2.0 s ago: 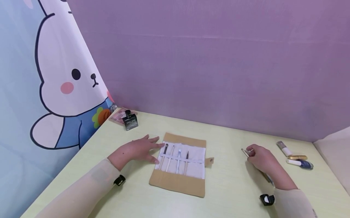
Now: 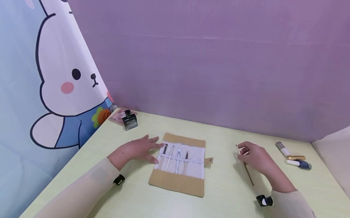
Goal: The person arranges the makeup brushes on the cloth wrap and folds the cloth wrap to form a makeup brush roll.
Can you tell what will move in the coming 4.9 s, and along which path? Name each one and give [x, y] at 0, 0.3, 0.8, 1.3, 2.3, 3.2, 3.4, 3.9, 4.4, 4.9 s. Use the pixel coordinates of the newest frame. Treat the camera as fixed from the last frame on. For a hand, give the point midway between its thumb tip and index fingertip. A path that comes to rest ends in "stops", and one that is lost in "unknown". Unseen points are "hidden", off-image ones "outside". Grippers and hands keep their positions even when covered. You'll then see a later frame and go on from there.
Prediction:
gold-handled makeup brush: [245, 165] [239, 164] [226, 158] [206, 148] [198, 144] [194, 159] [194, 161] [193, 166] stops
right hand: [237, 152] [232, 151] [224, 146] [209, 138] [200, 135] [195, 145] [194, 149] [193, 155] [198, 150] [220, 141]

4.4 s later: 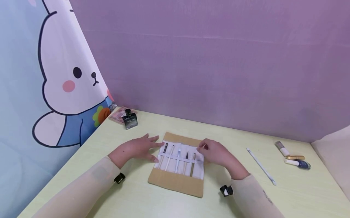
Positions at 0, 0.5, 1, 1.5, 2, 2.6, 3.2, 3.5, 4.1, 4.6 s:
pale blue-white makeup brush: [261, 167] [261, 167] [261, 167] [260, 166] [260, 166] [256, 165] [241, 158] [231, 154] [212, 139] [206, 143]
right hand: [197, 149] [220, 140] [244, 147] [253, 153] [252, 154] [249, 153] [233, 146] [227, 142] [214, 132] [209, 134]

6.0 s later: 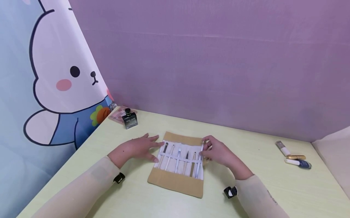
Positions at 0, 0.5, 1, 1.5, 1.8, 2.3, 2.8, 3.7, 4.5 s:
tan cloth brush wrap with white lining: [178, 163] [178, 163] [178, 163] [178, 163] [178, 165] [179, 165] [181, 163] [188, 159] [191, 158]
gold-handled makeup brush: [193, 164] [193, 164] [193, 164] [193, 164] [193, 164] [193, 164] [195, 162] [199, 157] [199, 153]
pale blue-white makeup brush: [200, 159] [199, 164] [199, 167] [199, 167] [199, 167] [199, 167] [201, 163] [205, 156] [203, 150]
right hand: [200, 148] [199, 154] [201, 152] [203, 154] [201, 157] [199, 161] [190, 164] [163, 192] [181, 192]

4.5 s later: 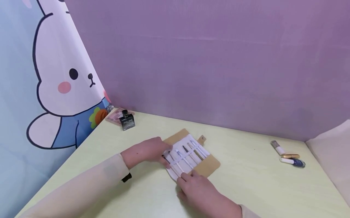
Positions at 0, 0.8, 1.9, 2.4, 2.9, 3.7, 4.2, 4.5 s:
pale blue-white makeup brush: [199, 149] [193, 144] [193, 145] [194, 148] stops
left hand: [168, 161] [163, 176] [163, 173] [168, 161] [169, 155] [169, 159] stops
right hand: [179, 190] [207, 186] [212, 178] [214, 167] [211, 160] [210, 164] [209, 164] [207, 165]

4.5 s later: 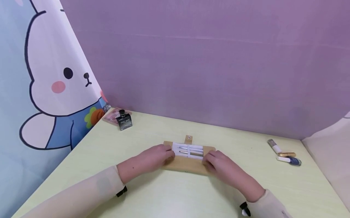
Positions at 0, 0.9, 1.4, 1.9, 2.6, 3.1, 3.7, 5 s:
left hand: [168, 160] [169, 167] [169, 170] [171, 160] [172, 153] [174, 153] [178, 155] [183, 162]
right hand: [204, 165] [203, 171] [205, 169] [206, 163] [204, 159] [202, 157] [193, 150] [192, 157]

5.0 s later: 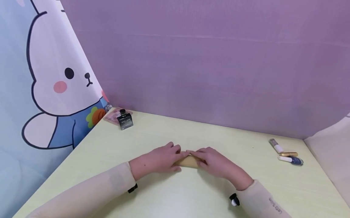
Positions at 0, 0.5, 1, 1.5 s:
left hand: [184, 162] [184, 163] [180, 158] [169, 134]
right hand: [193, 156] [192, 160] [201, 153] [235, 141]

